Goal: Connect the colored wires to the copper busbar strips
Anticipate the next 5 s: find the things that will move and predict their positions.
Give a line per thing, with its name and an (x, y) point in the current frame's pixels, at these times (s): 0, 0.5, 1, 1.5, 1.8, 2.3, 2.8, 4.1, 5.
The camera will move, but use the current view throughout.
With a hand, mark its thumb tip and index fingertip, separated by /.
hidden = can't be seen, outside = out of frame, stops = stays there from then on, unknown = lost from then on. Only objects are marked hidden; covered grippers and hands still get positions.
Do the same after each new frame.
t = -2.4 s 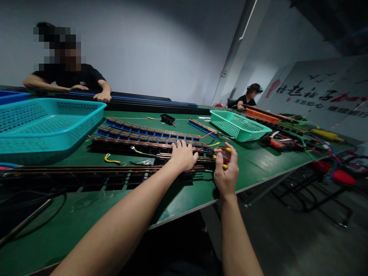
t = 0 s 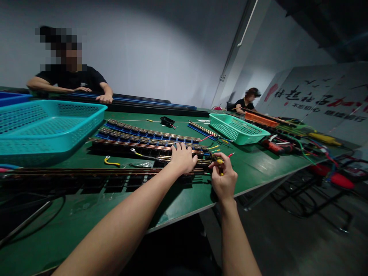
yellow-handled pliers: (218, 163) (223, 160) (224, 148) (219, 149) (212, 154) (213, 153) (220, 150) (238, 167) (226, 174)
right hand: (216, 166)/(215, 154) (221, 164)/(228, 153) (224, 149)/(228, 137) (218, 152)/(215, 144) (214, 157)/(205, 148) (214, 157)/(208, 147) (217, 154)/(218, 144) (238, 168)/(237, 159) (228, 179)/(216, 172)

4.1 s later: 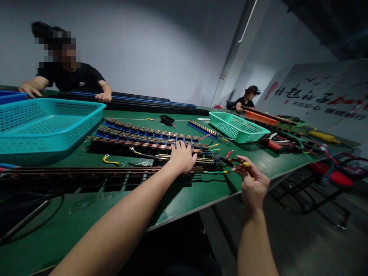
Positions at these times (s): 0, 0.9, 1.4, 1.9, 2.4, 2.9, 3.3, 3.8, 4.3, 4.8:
yellow-handled pliers: (237, 165) (225, 172) (235, 167) (237, 166) (255, 176) (237, 180) (230, 185) (226, 191) (232, 181) (234, 136)
right hand: (237, 166)/(236, 157) (228, 177)/(215, 170) (231, 166)/(233, 161) (242, 162)/(241, 159) (287, 176)/(276, 167) (264, 174)/(253, 168) (229, 182)/(230, 174) (221, 193)/(218, 183) (241, 179)/(242, 171) (234, 139)/(246, 122)

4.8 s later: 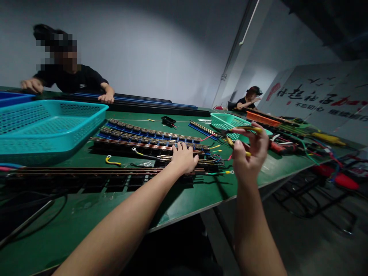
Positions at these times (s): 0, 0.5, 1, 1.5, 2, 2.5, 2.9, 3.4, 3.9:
yellow-handled pliers: (236, 137) (214, 136) (214, 137) (203, 144) (204, 143) (223, 138) (228, 142) (216, 143) (204, 148)
right hand: (237, 140)/(249, 124) (213, 137)/(215, 127) (210, 137)/(213, 130) (201, 145)/(196, 139) (203, 145)/(199, 138) (223, 139)/(226, 128) (228, 141)/(231, 132) (219, 145)/(211, 139) (207, 151)/(200, 144)

